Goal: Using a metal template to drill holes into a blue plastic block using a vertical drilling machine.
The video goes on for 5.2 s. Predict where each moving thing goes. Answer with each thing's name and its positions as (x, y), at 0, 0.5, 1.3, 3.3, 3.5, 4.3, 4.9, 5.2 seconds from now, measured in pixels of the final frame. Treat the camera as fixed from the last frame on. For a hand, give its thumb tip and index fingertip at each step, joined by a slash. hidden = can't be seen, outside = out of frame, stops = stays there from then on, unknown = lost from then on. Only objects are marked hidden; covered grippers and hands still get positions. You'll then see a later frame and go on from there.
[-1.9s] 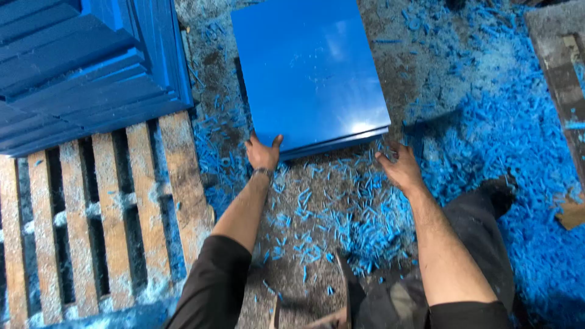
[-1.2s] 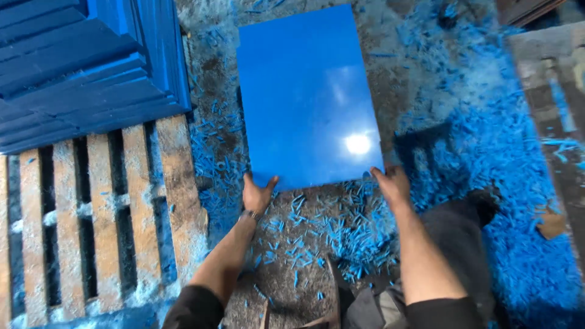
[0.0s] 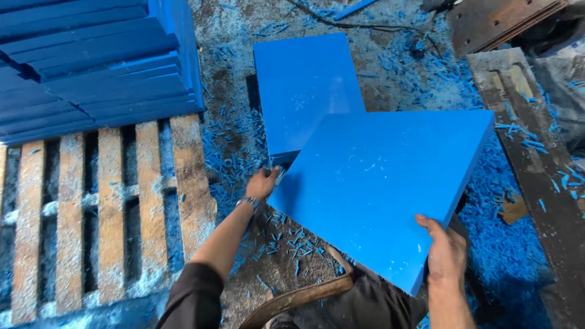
blue plastic block: (384, 187) (388, 217) outside outside outside outside hidden hidden
left hand: (278, 167)/(270, 178) (293, 163)/(293, 180) (402, 191)/(390, 187) (469, 218)/(469, 210) outside (451, 241)/(441, 240) (430, 215)/(418, 214) (425, 215)/(416, 209)
right hand: (425, 222)/(423, 219) (446, 268)/(440, 267) outside unknown

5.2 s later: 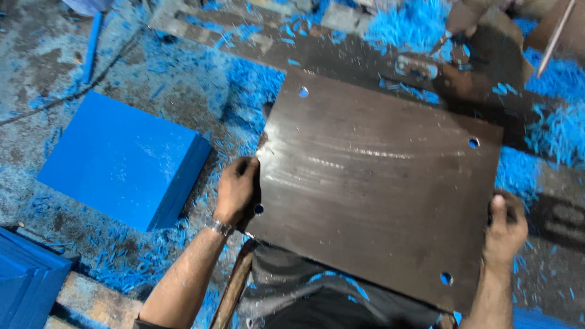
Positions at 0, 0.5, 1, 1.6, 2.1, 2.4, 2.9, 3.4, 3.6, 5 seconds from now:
brown metal template with four holes: (370, 187) (376, 184) (374, 190) (363, 181) (349, 164) (346, 139) stops
drill press feed handle: (555, 37) (555, 37) (555, 37) (555, 37) (555, 37) (555, 37) (555, 37) (555, 37) (555, 37) outside
left hand: (255, 161)/(254, 162) (263, 165)/(250, 172) (264, 168)/(251, 180) (263, 166)/(246, 164) (251, 167)/(244, 179) (250, 149)/(244, 160) (249, 148)/(248, 164) (297, 124)/(279, 104) (385, 103)/(376, 64) (427, 87)/(394, 49)
right hand: (497, 201)/(497, 199) (503, 215)/(505, 217) (503, 224)/(505, 232) (466, 256)/(474, 268) (457, 214)/(456, 226) (462, 174)/(465, 192) (475, 189)/(469, 203) (474, 191)/(470, 202) (471, 191)/(467, 202) outside

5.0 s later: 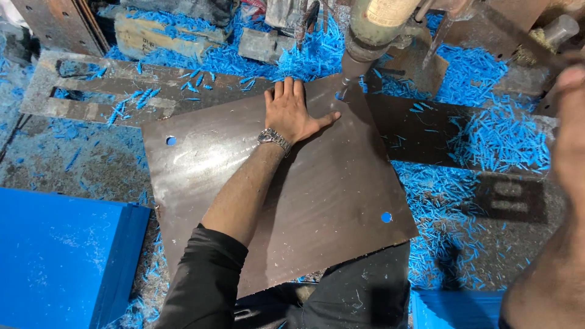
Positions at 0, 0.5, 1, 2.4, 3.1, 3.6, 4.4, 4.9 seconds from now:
drill press feed handle: (526, 41) (506, 76) (496, 71) (473, 78) (470, 76) (466, 81) (456, 74) (457, 77)
right hand: (561, 82)/(551, 74) (516, 118)/(525, 110) (503, 119)/(515, 112) (475, 127)/(486, 124) (470, 127)/(479, 123) (463, 130)/(471, 128) (450, 134)/(457, 133) (444, 134)/(451, 134)

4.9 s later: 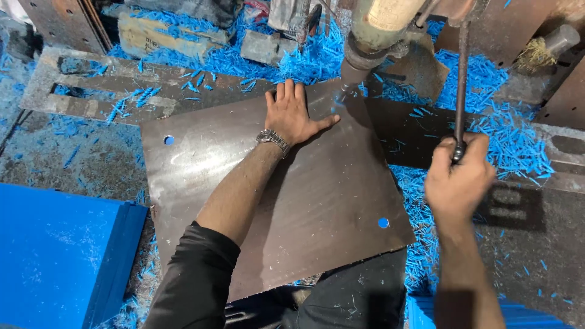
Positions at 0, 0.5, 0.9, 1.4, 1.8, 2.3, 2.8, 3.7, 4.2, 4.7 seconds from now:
drill press feed handle: (462, 87) (455, 86) (454, 79) (445, 80) (441, 83) (440, 76) (437, 75) (433, 65) (435, 61) (435, 59)
right hand: (448, 142)/(454, 142) (436, 136)/(451, 150) (436, 126)/(432, 139) (428, 119)/(421, 138) (426, 116)/(416, 134) (422, 111)/(413, 127) (416, 104)/(407, 121) (408, 95)/(399, 112) (408, 87)/(401, 103) (407, 84)/(398, 97)

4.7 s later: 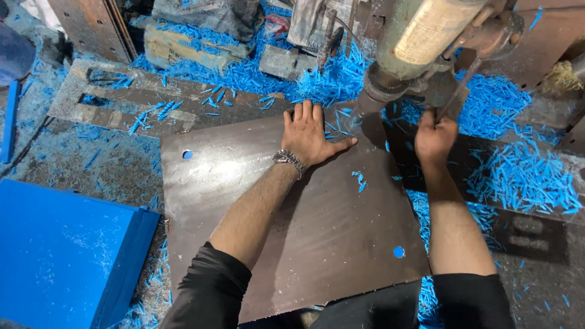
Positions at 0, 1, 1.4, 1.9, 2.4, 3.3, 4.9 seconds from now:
brown metal template with four holes: (293, 207) (293, 209) (292, 208) (290, 206) (291, 207) (290, 210) (277, 220)
drill press feed handle: (460, 87) (462, 78) (460, 72) (456, 70) (453, 69) (459, 66) (476, 127)
left hand: (354, 142)/(319, 111) (354, 145)/(319, 113) (352, 145)/(317, 113) (350, 143)/(315, 112) (350, 143)/(315, 113) (352, 145)/(313, 110) (350, 159)/(314, 116)
right hand: (429, 110)/(419, 123) (431, 90)/(421, 103) (431, 82)/(425, 90) (429, 80)/(425, 78) (433, 70)/(432, 72) (464, 68)/(450, 51) outside/(578, 60)

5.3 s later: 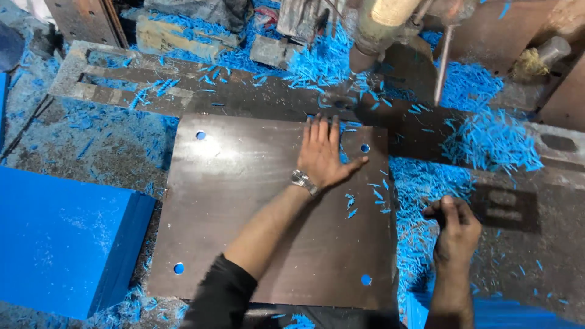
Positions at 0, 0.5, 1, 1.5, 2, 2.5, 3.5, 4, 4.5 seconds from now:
brown metal template with four holes: (278, 208) (275, 200) (287, 204) (274, 199) (276, 222) (296, 209) (299, 196) (298, 198) (299, 201)
left hand: (368, 158)/(333, 116) (416, 290)/(415, 263) (252, 300)/(253, 266) (200, 257)/(201, 235) (190, 218)/(171, 206) (212, 177)/(205, 159) (219, 164)/(209, 150) (217, 164)/(208, 151) (325, 122)/(300, 88)
right hand: (448, 202)/(442, 204) (448, 216)/(442, 216) (361, 133)/(370, 128) (370, 169)/(381, 165) (379, 264)/(395, 254) (371, 314)/(397, 267) (386, 305)/(404, 258) (383, 307)/(400, 265) (390, 310)/(401, 263)

